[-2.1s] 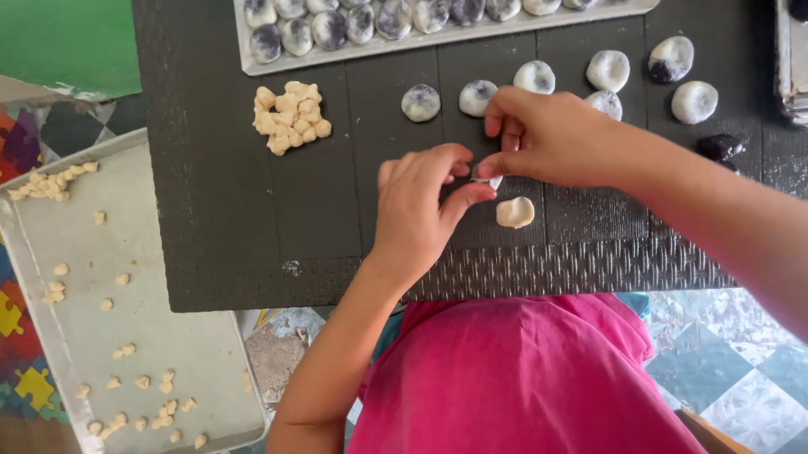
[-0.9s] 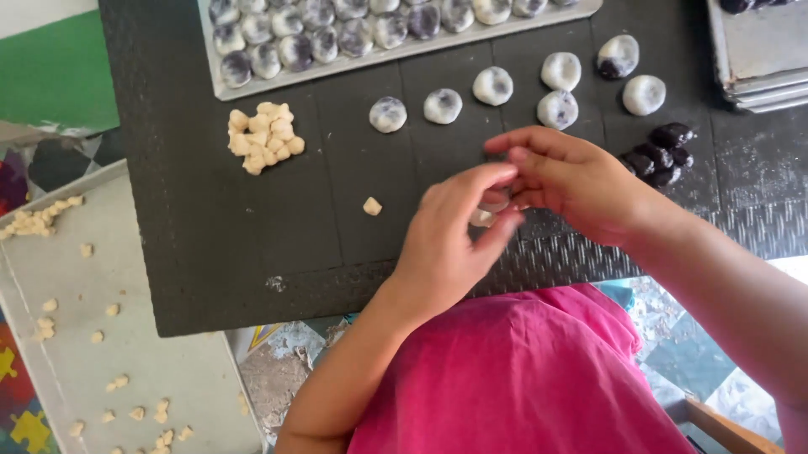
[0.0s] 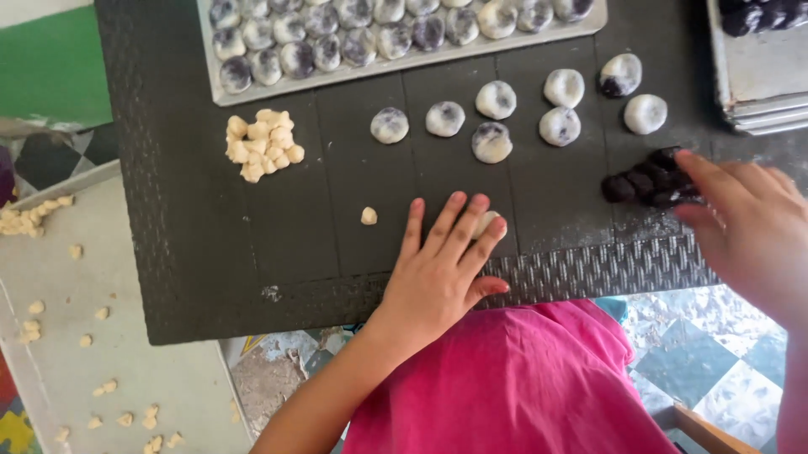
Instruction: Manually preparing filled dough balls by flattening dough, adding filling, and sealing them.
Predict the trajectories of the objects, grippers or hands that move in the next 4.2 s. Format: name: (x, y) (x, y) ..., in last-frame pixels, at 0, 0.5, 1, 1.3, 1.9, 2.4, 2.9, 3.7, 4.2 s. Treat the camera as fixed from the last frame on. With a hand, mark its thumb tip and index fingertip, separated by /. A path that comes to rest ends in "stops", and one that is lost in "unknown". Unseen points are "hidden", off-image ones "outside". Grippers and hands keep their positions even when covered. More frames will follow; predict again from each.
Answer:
flattened dough wrapper: (487, 224) (498, 225) (494, 229) (497, 229) (511, 236) (489, 235) (488, 234) (499, 239) (502, 218)
dark purple filling piece: hidden (691, 178) (510, 220) (503, 227) (506, 242) hidden hidden hidden hidden
filled dough ball with dark patch: (620, 76) (620, 76) (620, 76) (620, 76) (620, 76) (620, 76) (620, 76) (620, 76) (640, 68)
left hand: (510, 287)/(504, 218) (504, 286)/(496, 222) (490, 229)/(484, 226) (491, 238)/(487, 228) (503, 260)/(496, 224) (494, 252)/(494, 241) (459, 228)/(471, 216) (488, 247)/(482, 243) (519, 228)/(498, 198)
right hand: (680, 209)/(684, 155) (713, 180)/(685, 164) (514, 236)/(516, 224) (504, 233)/(507, 211) (506, 245)/(511, 225) (503, 239)/(494, 229) (481, 225)/(486, 192) (657, 57)/(649, 37) (641, 74)/(626, 37)

